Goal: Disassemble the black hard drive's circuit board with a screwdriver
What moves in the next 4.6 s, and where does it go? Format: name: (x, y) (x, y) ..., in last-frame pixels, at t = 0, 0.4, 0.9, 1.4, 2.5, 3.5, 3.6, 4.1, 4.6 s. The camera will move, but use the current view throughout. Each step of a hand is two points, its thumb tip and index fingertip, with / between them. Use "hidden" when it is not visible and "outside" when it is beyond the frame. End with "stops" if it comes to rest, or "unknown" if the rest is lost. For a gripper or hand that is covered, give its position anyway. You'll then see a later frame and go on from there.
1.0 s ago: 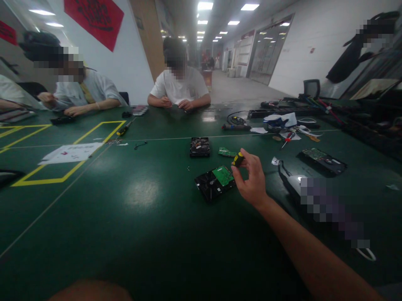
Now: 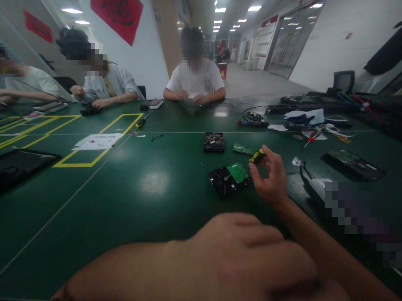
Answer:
left hand: outside (243, 189)/(237, 165) (239, 190)/(236, 169) stops

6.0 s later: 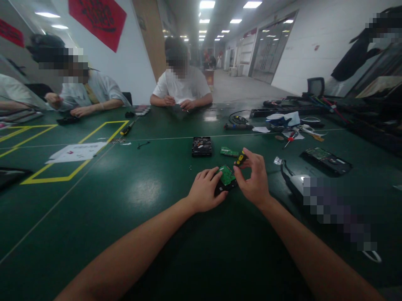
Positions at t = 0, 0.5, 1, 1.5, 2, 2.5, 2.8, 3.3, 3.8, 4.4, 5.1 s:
right hand: (238, 167)/(244, 148) (238, 167)/(244, 146) (237, 167)/(244, 147) (236, 168)/(244, 147) (238, 168)/(245, 147) (235, 168)/(243, 150) (236, 167)/(244, 148) (235, 167)/(245, 149) (237, 167)/(244, 148) (236, 167)/(243, 151) (242, 161)/(240, 152)

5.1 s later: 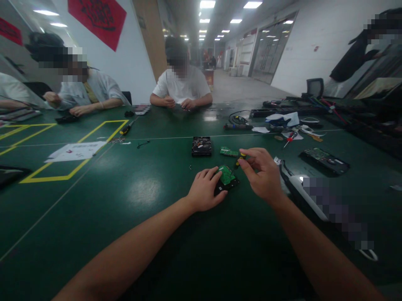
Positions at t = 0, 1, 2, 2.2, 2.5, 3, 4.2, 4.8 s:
yellow and black screwdriver: (239, 162) (242, 165) (231, 160) (234, 161) (233, 163) (227, 157) stops
black hard drive with green circuit board: (222, 181) (221, 181) (221, 181) (222, 181) (221, 180) (217, 176) stops
left hand: (226, 192)/(224, 172) (226, 192)/(223, 172) (226, 192)/(223, 171) (226, 191)/(223, 171) (226, 190)/(223, 171) (222, 184)/(216, 168) (222, 184)/(216, 168) (221, 188)/(218, 170)
right hand: (242, 160)/(240, 152) (248, 161)/(245, 156) (228, 149)/(230, 154) (232, 149)/(235, 153) (235, 152)/(235, 152) (226, 145)/(228, 147) (228, 144)/(227, 147) (234, 148)/(224, 150)

